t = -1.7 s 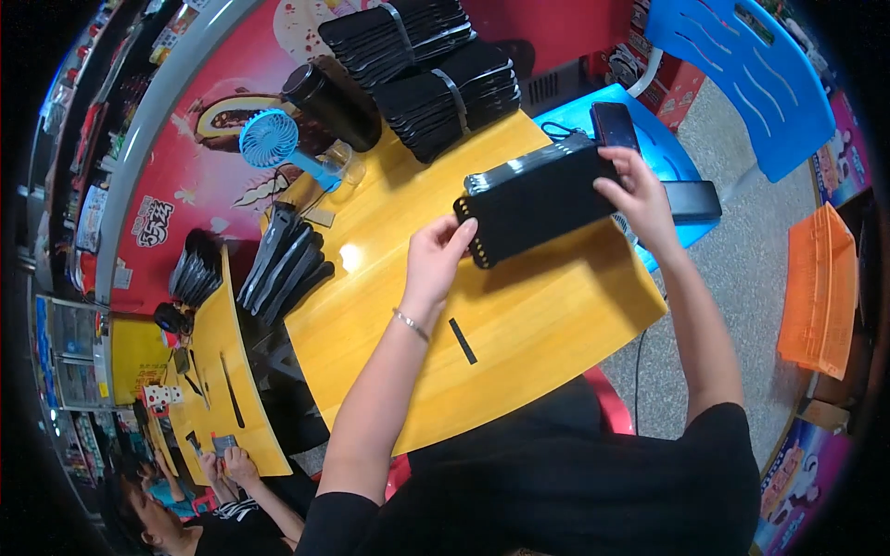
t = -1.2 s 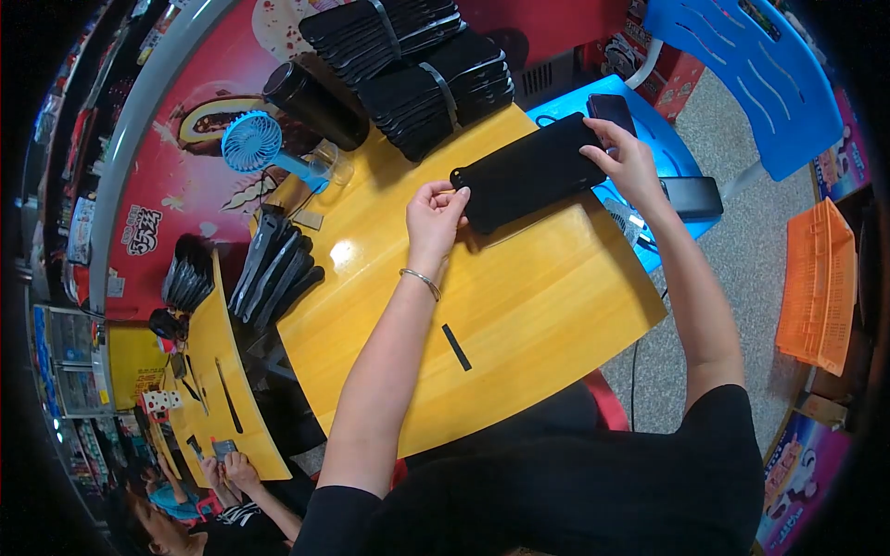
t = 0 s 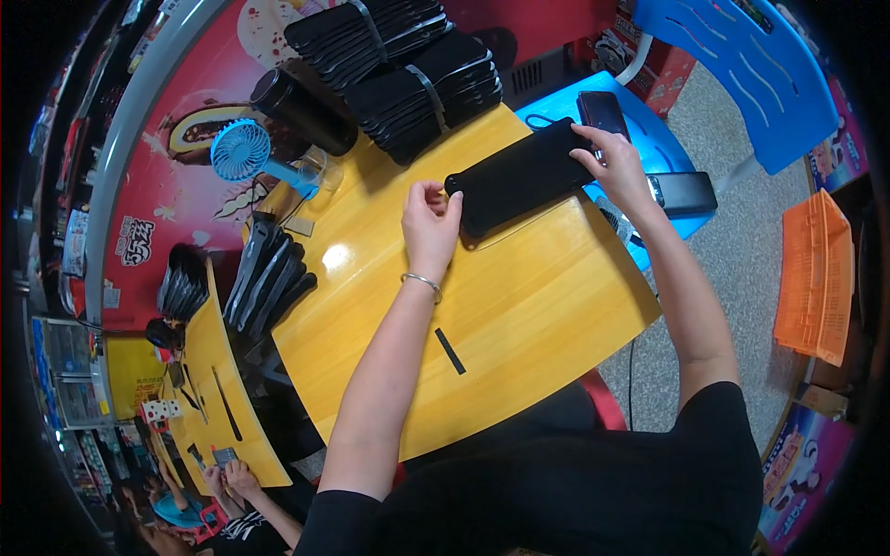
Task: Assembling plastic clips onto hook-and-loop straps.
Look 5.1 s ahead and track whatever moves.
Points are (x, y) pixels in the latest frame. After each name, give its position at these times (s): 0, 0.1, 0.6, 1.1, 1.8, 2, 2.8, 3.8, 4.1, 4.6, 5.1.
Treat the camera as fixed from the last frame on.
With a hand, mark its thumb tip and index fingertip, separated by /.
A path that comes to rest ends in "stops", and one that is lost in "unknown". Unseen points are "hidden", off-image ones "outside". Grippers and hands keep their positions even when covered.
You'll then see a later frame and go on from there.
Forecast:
bundle of gray hook-and-loop straps: hidden hidden hidden hidden hidden hidden (186, 509) (265, 334) (258, 357) (255, 454) (235, 478)
left hand: (463, 190)/(445, 188) (472, 191)/(447, 175) (495, 215)/(481, 175) (444, 283)/(437, 241) outside unknown
right hand: (578, 149)/(580, 124) (580, 148)/(582, 124) (577, 160)/(578, 130) (636, 423)/(593, 374) (512, 537)/(485, 508) (436, 505)/(409, 484) (469, 425)/(448, 401) (325, 290)/(326, 269) (324, 315)/(330, 301) (355, 403)/(366, 388) (412, 403)/(412, 398)

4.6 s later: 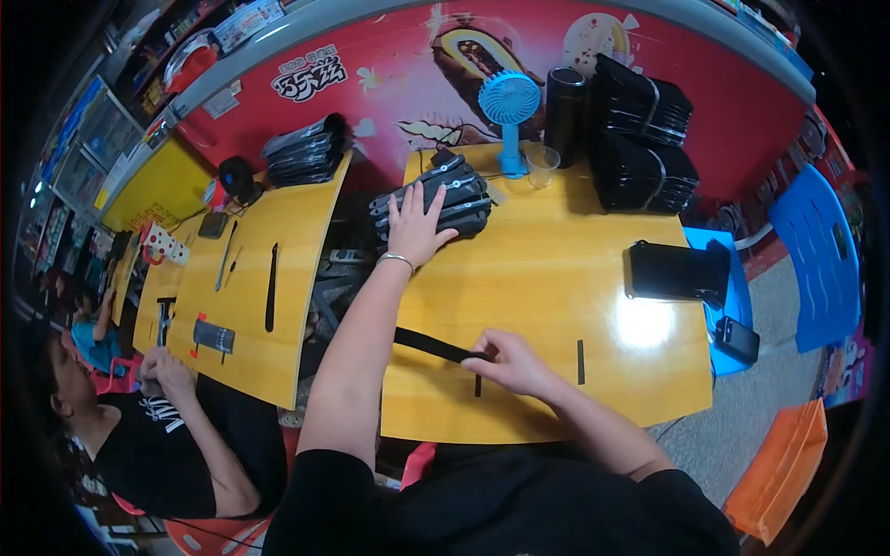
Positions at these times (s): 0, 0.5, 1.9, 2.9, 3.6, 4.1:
bundle of gray hook-and-loop straps: (437, 347) (582, 341) (479, 382) (456, 392) (469, 449) (480, 459)
left hand: (456, 226)/(445, 183) (500, 369)/(516, 356) (508, 377)/(519, 361) (508, 391)/(505, 361) (520, 397)/(500, 378) (515, 397)/(498, 382)
right hand: (469, 362)/(483, 354) (557, 381)/(571, 374) (587, 374)/(582, 367) (547, 408)/(541, 381) (547, 404)/(539, 380) (539, 400)/(533, 380)

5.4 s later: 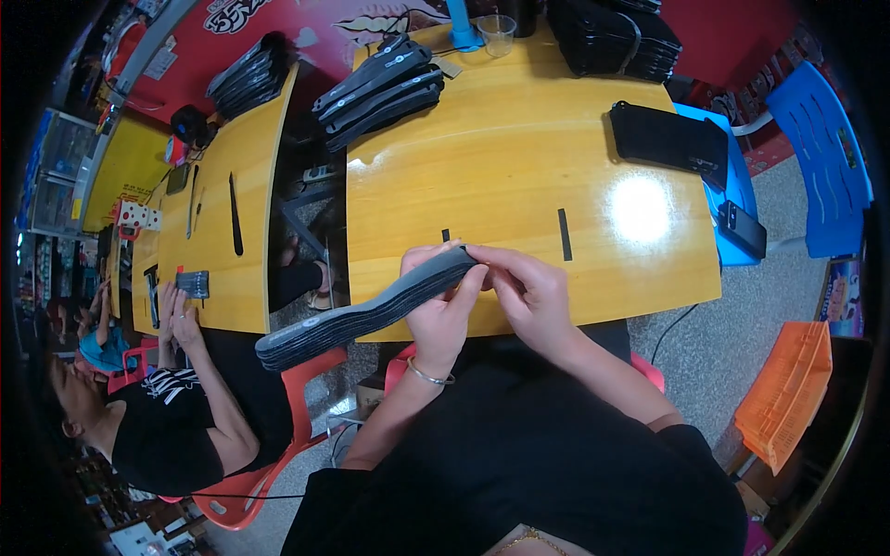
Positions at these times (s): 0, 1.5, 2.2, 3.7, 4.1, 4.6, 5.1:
bundle of gray hook-and-loop straps: (378, 313) (445, 219) (429, 316) (380, 251) (378, 260) (376, 284) (370, 291)
gray hook-and-loop strap: hidden hidden (619, 109) (601, 142) stops
thin wooden pick: hidden (518, 280) hidden (498, 278) (492, 277) (504, 268) (494, 281)
left hand: (483, 267)/(450, 243) (491, 267)/(507, 260) (403, 374)/(415, 375) (476, 264)/(462, 226) (483, 267)/(464, 229) (495, 275)/(462, 243) (483, 279)/(447, 242)
right hand: (495, 266)/(479, 245) (507, 287)/(500, 275) (702, 93)/(690, 94) (513, 286)/(506, 237) (516, 279)/(505, 243) (516, 276)/(512, 238) (507, 285)/(502, 250)

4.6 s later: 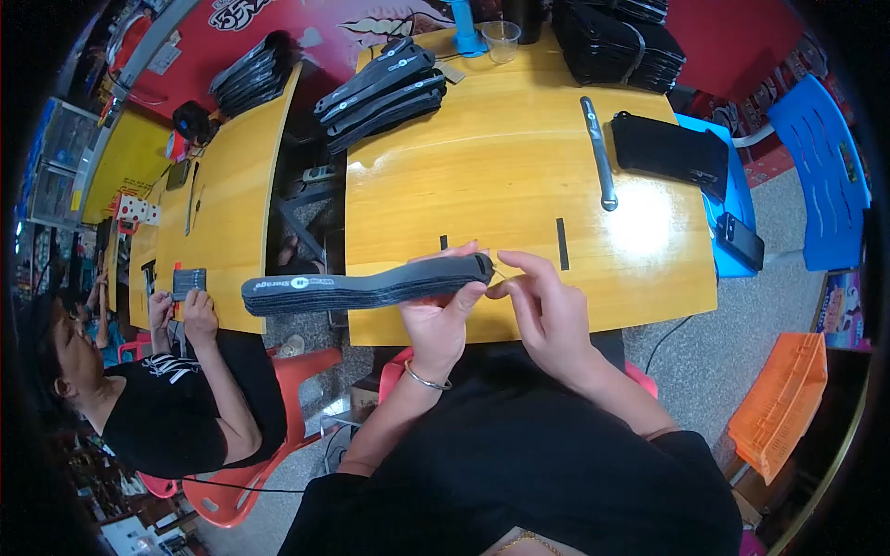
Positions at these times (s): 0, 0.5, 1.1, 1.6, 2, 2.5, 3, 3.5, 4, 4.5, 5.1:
bundle of gray hook-and-loop straps: (373, 289) (367, 296) (365, 311) (366, 313) (368, 324) (368, 329) (366, 315) (369, 267) (391, 221) (417, 214) (499, 231)
gray hook-and-loop strap: hidden hidden hidden hidden hidden hidden hidden hidden hidden (421, 212) (504, 238)
thin wooden pick: (499, 277) (489, 289) (485, 290) (487, 287) (488, 288) hidden hidden hidden hidden hidden hidden
left hand: (490, 283)/(459, 250) (478, 287)/(443, 249) (479, 294)/(436, 251) (481, 296)/(439, 253) (484, 294)/(439, 254) (485, 292)/(443, 258) (479, 285)/(440, 252) (485, 291)/(473, 243) (475, 285)/(469, 251) (484, 284)/(490, 263) (489, 313)/(486, 307)
right hand: (511, 284)/(508, 247) (502, 293)/(497, 258) (504, 294)/(494, 261) (501, 295)/(494, 259) (498, 298)/(491, 261) (495, 289)/(486, 261) (498, 282)/(482, 258) (506, 285)/(493, 269) (502, 280)/(491, 266) (495, 295)/(497, 268) (546, 243)/(544, 236)

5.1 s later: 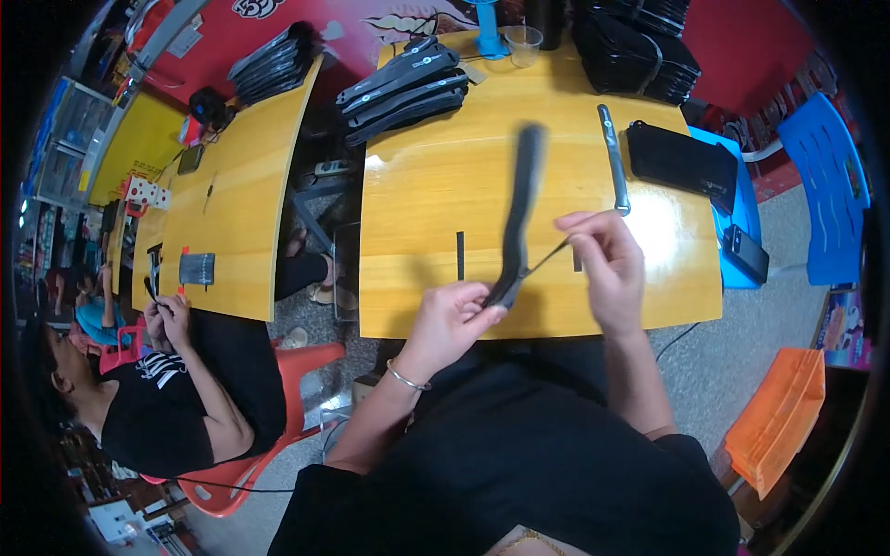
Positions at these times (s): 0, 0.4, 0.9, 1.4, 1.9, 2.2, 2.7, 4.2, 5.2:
bundle of gray hook-and-loop straps: (516, 229) (485, 230) (458, 306) (405, 244) (416, 226) (414, 226) (387, 250) (426, 356) (414, 348)
gray hook-and-loop strap: (524, 234) (489, 239) (626, 202) (588, 156) stops
thin wooden pick: hidden hidden (690, 220) hidden hidden hidden (519, 282) (492, 279) (479, 259)
left hand: (503, 309)/(499, 304) (495, 302)/(502, 278) (427, 343)/(434, 344) (410, 278)/(436, 272) (448, 264)/(466, 238) (477, 271)/(483, 229) (487, 269)/(469, 229) (489, 278)/(466, 263) (482, 276)/(455, 262)
right hand: (564, 241)/(563, 235) (525, 273)/(519, 262) (718, 142)/(707, 137) (597, 188)/(599, 181) (598, 201)/(604, 185) (607, 198)/(603, 181) (539, 286)/(524, 244) (505, 284)/(496, 258) (496, 263)/(487, 237)

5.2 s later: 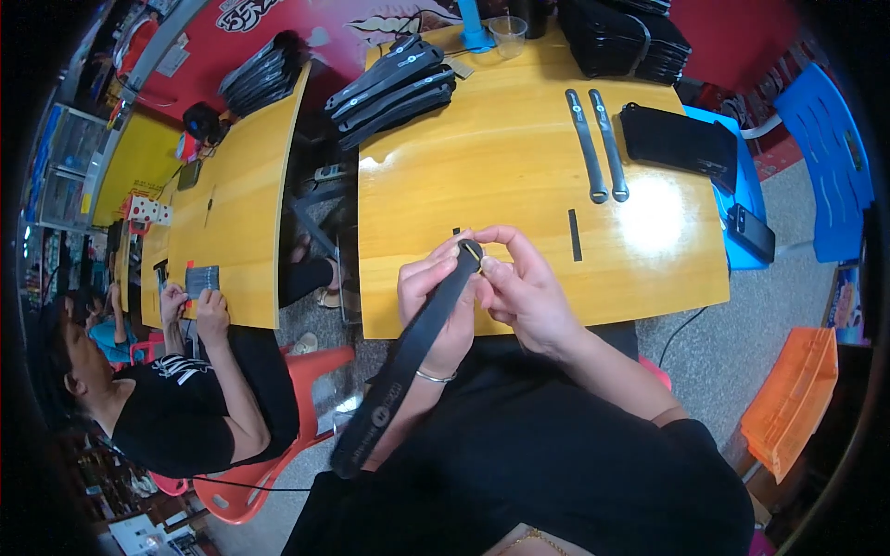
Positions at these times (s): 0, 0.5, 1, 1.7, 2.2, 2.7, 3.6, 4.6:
bundle of gray hook-and-loop straps: (413, 349) (363, 301) (377, 225) (460, 229) (453, 211) (439, 295) (398, 220) (413, 215)
gray hook-and-loop strap: hidden hidden hidden (474, 217) (466, 213) (587, 210) (545, 137) (556, 134)
thin wooden pick: (474, 256) (466, 259) (458, 261) (473, 287) (485, 307) (519, 244) (553, 175) hidden
left hand: (477, 272)/(448, 261) (467, 272)/(437, 243) (479, 265)/(445, 218) (480, 301)/(493, 269) (462, 260)/(483, 250) (410, 327)/(417, 330) (425, 260)/(447, 236) (446, 263)/(459, 227)
right hand: (491, 258)/(480, 233) (492, 263)/(480, 231) (492, 269)/(477, 250) (534, 291)/(524, 255) (483, 333)/(476, 280) (671, 145)/(659, 126) (561, 180)/(562, 161) unknown

